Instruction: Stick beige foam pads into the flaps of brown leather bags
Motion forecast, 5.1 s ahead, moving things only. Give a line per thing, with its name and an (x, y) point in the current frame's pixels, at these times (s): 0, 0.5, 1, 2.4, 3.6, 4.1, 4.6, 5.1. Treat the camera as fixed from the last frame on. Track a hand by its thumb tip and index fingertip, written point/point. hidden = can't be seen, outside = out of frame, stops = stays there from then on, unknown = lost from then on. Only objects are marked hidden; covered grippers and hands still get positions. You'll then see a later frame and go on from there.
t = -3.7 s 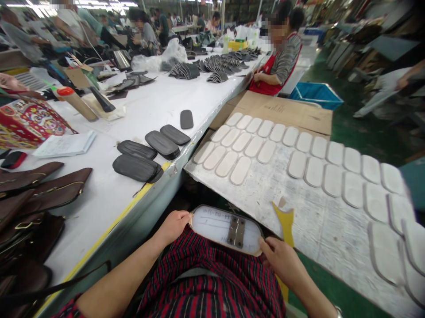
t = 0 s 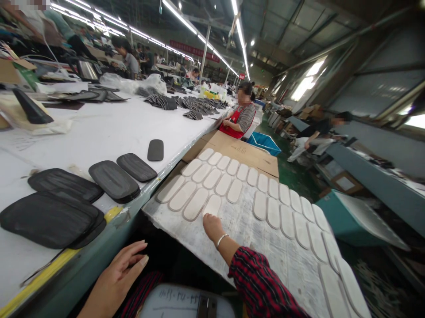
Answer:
brown leather bag on an oval form: (186, 303) (186, 303) (186, 303) outside (183, 317) (182, 311) (183, 306) (183, 303)
beige oval foam pad: (211, 209) (194, 261) (224, 292) (185, 317) (184, 312) (184, 308) (185, 305) (184, 302)
left hand: (145, 259)/(144, 244) (176, 248)/(180, 242) outside outside outside outside outside outside
right hand: (210, 219)/(207, 214) outside/(211, 287) outside/(246, 296) outside/(218, 301) outside outside outside outside

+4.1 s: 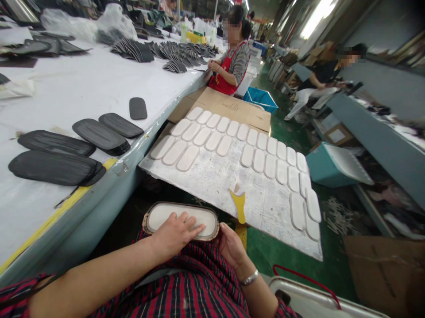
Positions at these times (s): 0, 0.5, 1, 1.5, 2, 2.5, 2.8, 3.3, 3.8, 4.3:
left hand: (191, 237)/(206, 228) (194, 241)/(206, 224) (194, 257)/(204, 221) (133, 221)/(140, 214) (145, 219)/(150, 208) (145, 218)/(146, 203) (147, 218)/(146, 205) (150, 214)/(148, 213) (153, 218)/(153, 212) (190, 217)/(200, 202)
right hand: (221, 225)/(218, 228) (220, 221)/(215, 223) (213, 217)/(216, 227) (213, 221)/(218, 230) (213, 221)/(218, 230) (202, 225)/(202, 220) (152, 237)/(150, 226) (150, 245)/(151, 225) (151, 245)/(160, 216) (211, 215)/(206, 206)

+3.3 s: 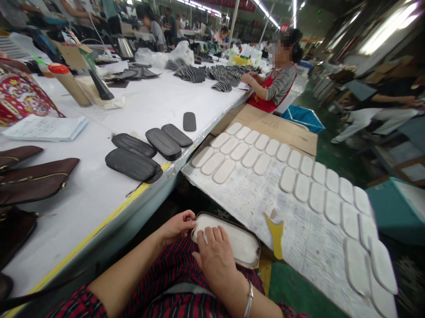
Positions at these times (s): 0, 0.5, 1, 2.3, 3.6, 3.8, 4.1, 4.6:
left hand: (198, 222)/(194, 220) (200, 227)/(198, 220) (236, 237)/(246, 223) (222, 224)/(238, 229) (208, 222)/(219, 218) (207, 224)/(216, 222) (206, 223)/(215, 221) (217, 269)/(225, 248)
right hand: (194, 253)/(197, 233) (203, 256)/(211, 228) (257, 241)/(251, 229) (251, 241)/(243, 234) (229, 219)/(220, 222) (222, 218)/(213, 219) (215, 217)/(208, 217) (241, 253)/(235, 238)

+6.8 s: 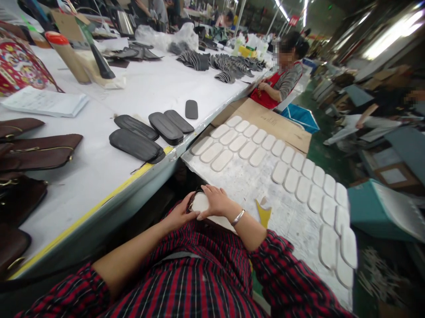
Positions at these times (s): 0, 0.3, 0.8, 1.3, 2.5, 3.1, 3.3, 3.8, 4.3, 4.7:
brown leather bag on an oval form: (214, 212) (222, 215) (219, 212) (218, 212) (219, 211) (218, 211) (220, 212) (219, 213) (218, 211) (217, 209)
beige oval foam pad: (212, 210) (222, 214) (218, 210) (217, 211) (218, 209) (216, 209) (218, 210) (218, 211) (217, 210) (216, 207)
yellow forked scraper tool: (264, 214) (264, 214) (264, 214) (263, 214) (250, 225) (246, 227) (257, 230) (247, 233) (244, 228) (244, 220)
left hand: (199, 212)/(196, 192) (211, 223)/(210, 195) (242, 240)/(243, 208) (240, 238)/(243, 211) (236, 240)/(244, 205) (236, 241)/(242, 209) (234, 240)/(241, 209) (239, 247)/(245, 207) (239, 241)/(246, 204) (234, 232)/(243, 200)
right hand: (198, 221)/(201, 186) (233, 201)/(235, 182) (269, 226)/(272, 226) (263, 225)/(268, 220) (256, 212)/(255, 221) (251, 213)/(250, 221) (258, 217)/(259, 227) (254, 224)/(253, 230) (254, 222)/(250, 227) (254, 216)/(249, 218)

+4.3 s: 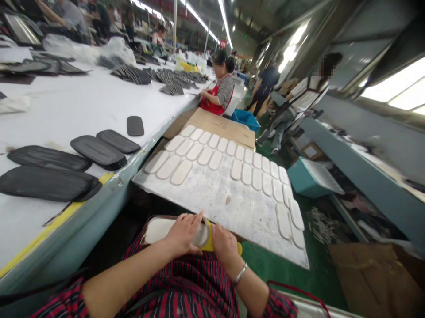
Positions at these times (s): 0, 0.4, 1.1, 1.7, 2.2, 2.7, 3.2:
brown leather bag on an oval form: (175, 232) (175, 227) (182, 235) (185, 247) (186, 245) (183, 237) (183, 235)
beige oval foam pad: (174, 231) (174, 226) (182, 233) (185, 246) (185, 243) (182, 230) (183, 232)
yellow forked scraper tool: (210, 238) (209, 234) (180, 223) (163, 217) (177, 225) (204, 279) (153, 288)
left hand: (202, 256)/(204, 214) (196, 249)/(200, 210) (135, 219)/(157, 213) (142, 220)/(154, 222) (156, 224)/(163, 218) (153, 223)/(162, 216) (144, 226)/(156, 217)
right hand: (215, 228)/(214, 234) (214, 223)/(211, 226) (178, 210)/(186, 214) (153, 217)/(161, 215) (164, 221)/(171, 222) (205, 262)/(204, 259) (162, 262)/(166, 268)

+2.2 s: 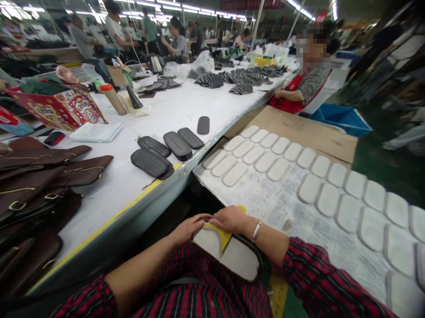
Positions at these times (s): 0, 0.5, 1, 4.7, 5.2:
brown leather bag on an oval form: (226, 252) (224, 244) (224, 242) stops
beige oval foam pad: (226, 250) (224, 238) (222, 241) (225, 239) (225, 239)
yellow forked scraper tool: (223, 232) (251, 305) (206, 275) hidden hidden
left hand: (204, 221)/(211, 216) (202, 218)/(210, 214) (195, 218)/(206, 213) unknown
right hand: (212, 221)/(217, 223) (248, 295)/(245, 288) (203, 261)/(205, 268) unknown

